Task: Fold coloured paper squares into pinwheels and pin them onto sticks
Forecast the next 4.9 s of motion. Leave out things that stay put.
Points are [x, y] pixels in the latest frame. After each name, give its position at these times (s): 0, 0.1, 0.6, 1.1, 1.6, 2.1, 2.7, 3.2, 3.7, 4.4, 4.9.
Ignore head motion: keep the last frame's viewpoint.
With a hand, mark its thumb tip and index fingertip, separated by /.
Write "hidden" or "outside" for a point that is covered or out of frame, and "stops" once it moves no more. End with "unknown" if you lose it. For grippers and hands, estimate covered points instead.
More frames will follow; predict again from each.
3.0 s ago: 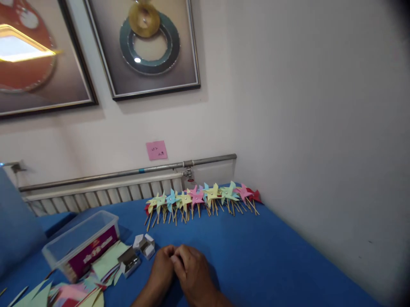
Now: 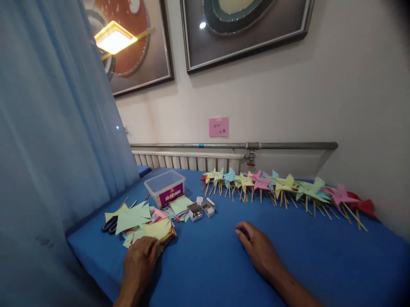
pale yellow paper square: [158, 230] [160, 233] [188, 210] [241, 223] [244, 223] [243, 226] [247, 228] [247, 230] [248, 229] [243, 227] [244, 228]
left hand: [156, 240]/[158, 244] [154, 239]/[157, 242] [188, 205]/[186, 209] [234, 215]/[229, 218] [238, 216]/[233, 220] [237, 215]/[231, 219] [231, 220]/[240, 225] [234, 221]/[237, 228] [238, 225]/[241, 229] [242, 224]/[237, 229] [242, 218]/[235, 230]
right hand: [236, 229]/[235, 234] [236, 229]/[236, 234] [237, 225]/[237, 233] [253, 217]/[247, 226] [246, 221]/[239, 219] [246, 220]/[237, 224] [246, 219]/[240, 226] [245, 222]/[239, 228] [243, 225]/[239, 223] stops

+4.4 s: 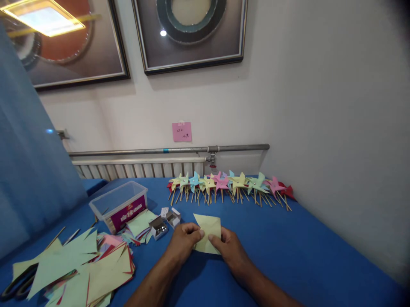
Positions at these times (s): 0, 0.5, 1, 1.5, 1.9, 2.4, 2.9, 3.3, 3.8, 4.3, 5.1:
pale yellow paper square: [207, 234] [207, 235] [207, 234] [199, 230] [199, 230] [203, 233] [207, 236] [208, 236] [206, 231] [207, 233] [215, 233]
left hand: [206, 230]/[201, 237] [205, 224]/[200, 239] [206, 229]/[200, 237] [199, 223]/[192, 230] [198, 223]/[190, 230] [204, 228]/[196, 235] [209, 231]/[201, 237] [208, 227]/[203, 237] [207, 227]/[200, 233] [209, 232]/[201, 238] [206, 242]/[213, 241]
right hand: [207, 233]/[202, 229] [206, 233]/[201, 230] [206, 233]/[202, 231] [211, 230]/[206, 214] [209, 236]/[200, 220] [208, 234]/[202, 237] [207, 233]/[206, 225] [208, 232]/[207, 226] [208, 229]/[207, 216] [206, 233]/[202, 232] [211, 228]/[208, 227]

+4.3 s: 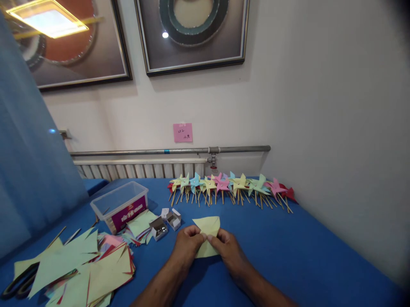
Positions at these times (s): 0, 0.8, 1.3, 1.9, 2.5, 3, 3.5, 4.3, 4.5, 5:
pale yellow paper square: [207, 235] [216, 235] [216, 234] [212, 232] [210, 233] [209, 233] [205, 247] [211, 243] [210, 243] [210, 237]
left hand: [209, 234]/[201, 239] [206, 243]/[213, 242] [205, 248]/[217, 249] [207, 237]/[210, 244] [202, 239]/[205, 244] [201, 239]/[204, 244] [198, 228]/[199, 221] [200, 238]/[210, 242] [201, 237]/[209, 240] [163, 212]/[168, 212]
right hand: [206, 234]/[202, 233] [212, 230]/[209, 229] [212, 232]/[209, 230] [207, 234]/[205, 231] [206, 234]/[204, 236] [205, 235]/[204, 236] [201, 242]/[198, 245] [206, 235]/[205, 243] [206, 235]/[205, 243] [208, 230]/[206, 234]

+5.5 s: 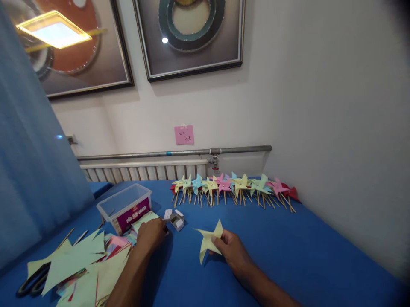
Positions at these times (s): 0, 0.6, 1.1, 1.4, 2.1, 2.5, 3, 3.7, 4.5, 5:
pale yellow paper square: [209, 240] [209, 241] [212, 237] [211, 236] [214, 233] [213, 232] [214, 235] [211, 233] [212, 236] [207, 241]
left hand: [162, 230]/[164, 233] [162, 223]/[162, 227] [162, 225]/[164, 230] [190, 225]/[189, 229] [207, 234]/[210, 238] [208, 234]/[211, 240] [207, 234]/[210, 239] [206, 230]/[202, 231] [174, 206]/[175, 206] [135, 195]/[130, 196]
right hand: [206, 233]/[205, 238] [207, 234]/[206, 238] [209, 231]/[208, 235] [209, 229]/[209, 234] [211, 227]/[207, 229] [210, 228]/[205, 230] [209, 231]/[206, 228] [208, 230]/[210, 233] [210, 233]/[211, 233] [206, 238]/[208, 239]

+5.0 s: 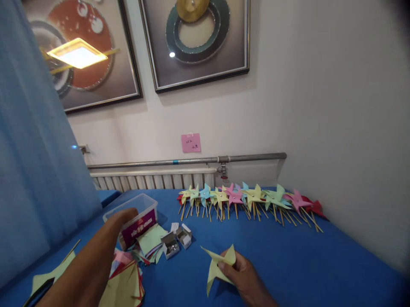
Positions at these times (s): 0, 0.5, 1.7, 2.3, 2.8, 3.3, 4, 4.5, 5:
pale yellow paper square: [218, 264] [219, 263] [222, 247] [223, 249] [224, 249] [224, 247] [232, 242] [220, 230] [218, 211]
small metal pin: [218, 263] [219, 261] hidden hidden hidden hidden hidden [219, 228] hidden
thin wooden stick: hidden hidden [208, 257] [209, 259] [211, 259] [211, 259] [215, 259] [209, 247] [211, 226]
left hand: [142, 206]/[136, 208] [134, 202]/[131, 206] [206, 260]/[207, 264] [204, 259]/[206, 265] [207, 260]/[209, 268] [209, 258]/[210, 269] [204, 264]/[209, 271] [203, 258]/[205, 266] unknown
right hand: [217, 261]/[219, 262] [219, 257]/[222, 258] [219, 244]/[224, 242] [219, 245]/[223, 244] [220, 244]/[224, 242] [220, 243]/[224, 243] [227, 238]/[232, 239] [243, 226]/[243, 232] [217, 248]/[216, 258]

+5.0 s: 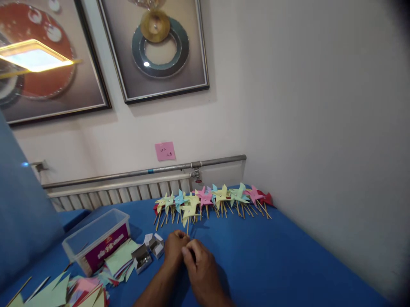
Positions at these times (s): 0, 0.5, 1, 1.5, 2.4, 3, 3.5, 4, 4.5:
pale yellow paper square: [188, 213] [189, 201] stops
pale yellow paper square: [94, 300] [94, 300] [94, 300] [94, 300] outside outside [154, 247] [185, 250] [180, 253]
thin wooden stick: [184, 229] [186, 214] hidden hidden hidden hidden hidden hidden hidden
right hand: [184, 249]/[183, 259] [191, 240]/[191, 251] [184, 249]/[186, 260] [182, 255]/[183, 263] [181, 256]/[181, 263] [181, 256]/[181, 263] [174, 254]/[171, 256] [189, 242]/[188, 243] [183, 245]/[180, 245]

